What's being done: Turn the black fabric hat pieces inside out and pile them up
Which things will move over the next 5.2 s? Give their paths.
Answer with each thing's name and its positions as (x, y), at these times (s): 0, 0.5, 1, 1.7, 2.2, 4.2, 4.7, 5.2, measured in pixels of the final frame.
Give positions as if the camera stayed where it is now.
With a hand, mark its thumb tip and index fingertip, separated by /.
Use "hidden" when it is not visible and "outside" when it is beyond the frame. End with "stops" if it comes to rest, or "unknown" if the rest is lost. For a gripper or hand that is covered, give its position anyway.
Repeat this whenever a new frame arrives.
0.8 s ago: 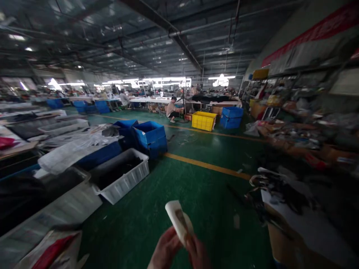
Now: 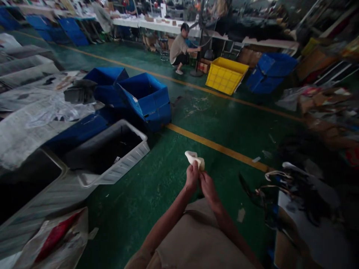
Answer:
cream plastic glue container: (195, 160) (208, 118) (203, 94) (196, 70) (175, 58) (140, 34) (125, 36) (112, 38)
yellow-handled brush: (199, 167) (213, 120) (213, 90) (200, 70) (193, 57) (142, 36) (130, 35) (120, 33)
left hand: (198, 160)/(201, 166) (207, 116)/(210, 122) (203, 92)/(204, 97) (198, 69)/(198, 72) (183, 60)/(183, 63) (139, 33)/(142, 37) unknown
right hand: (199, 172)/(196, 175) (213, 121)/(213, 126) (215, 91)/(214, 97) (200, 70)/(201, 74) (195, 56)/(195, 60) (142, 35)/(143, 38) unknown

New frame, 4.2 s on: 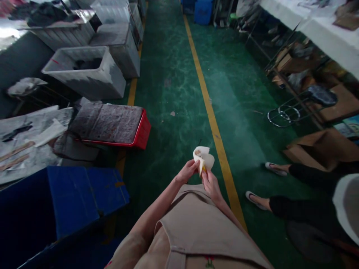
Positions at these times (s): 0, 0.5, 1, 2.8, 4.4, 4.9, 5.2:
cream plastic glue container: (204, 159) (179, 113) (165, 87) (162, 31) outside outside outside
yellow-handled brush: (204, 167) (196, 115) (191, 83) (163, 30) hidden outside outside

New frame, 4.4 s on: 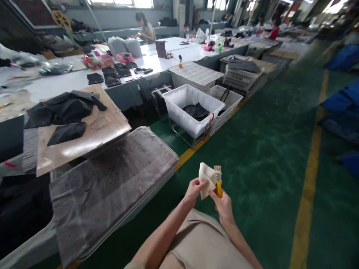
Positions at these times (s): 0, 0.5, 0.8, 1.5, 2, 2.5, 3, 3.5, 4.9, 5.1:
cream plastic glue container: (207, 179) (187, 139) (186, 125) (181, 114) (166, 105) (158, 100) (152, 91) (147, 89) (150, 89) (150, 89)
yellow-handled brush: hidden (193, 133) (187, 119) (180, 109) (166, 100) (158, 97) (151, 88) stops
left hand: (208, 180)/(210, 181) (180, 140)/(180, 143) (182, 115)/(183, 115) (174, 108)/(175, 108) (162, 102)/(162, 102) (153, 98)/(153, 98) (148, 91)/(149, 92) (144, 87)/(144, 87) stops

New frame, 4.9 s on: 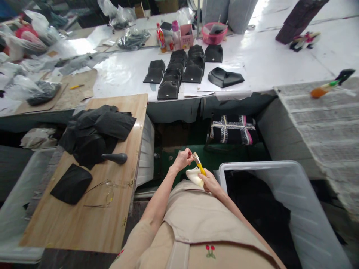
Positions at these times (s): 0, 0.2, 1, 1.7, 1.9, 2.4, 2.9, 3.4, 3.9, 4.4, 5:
left hand: (193, 157)/(191, 157) (193, 156)/(192, 157) (195, 157)/(195, 158) (179, 154)/(179, 156) (191, 155)/(192, 155) (196, 159)/(195, 160) (194, 158)/(194, 158) (184, 155)/(183, 155) (194, 155)/(190, 156) (200, 157)/(198, 158) (200, 161)/(200, 161)

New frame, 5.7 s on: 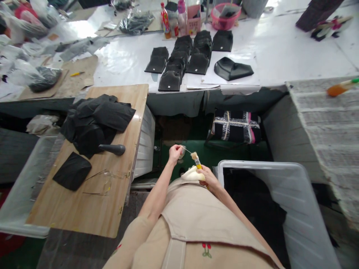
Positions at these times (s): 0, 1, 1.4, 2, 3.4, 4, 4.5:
cream plastic glue container: (192, 175) (195, 164) (196, 168) (196, 170) (195, 178) (196, 179) (199, 181)
yellow-handled brush: (198, 163) (183, 137) (195, 148) (196, 154) (192, 156) (192, 157) (197, 158)
right hand: (197, 170)/(197, 169) (204, 161)/(206, 163) (196, 158)/(199, 147) (194, 157)/(194, 158) (192, 164)/(194, 167) (193, 164)/(194, 168) (195, 166)/(199, 171)

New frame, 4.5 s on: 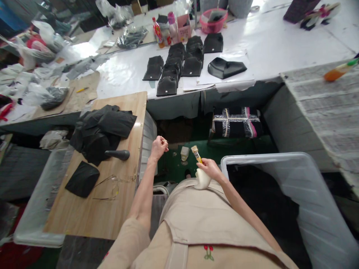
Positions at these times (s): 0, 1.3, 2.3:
cream plastic glue container: (203, 179) (202, 178) (195, 166)
yellow-handled brush: (198, 156) (196, 157) (195, 147)
left hand: (170, 143)/(169, 142) (188, 151)/(190, 151) (177, 148)/(178, 149)
right hand: (197, 164)/(201, 169) (198, 164)/(200, 166) (194, 152)/(196, 156)

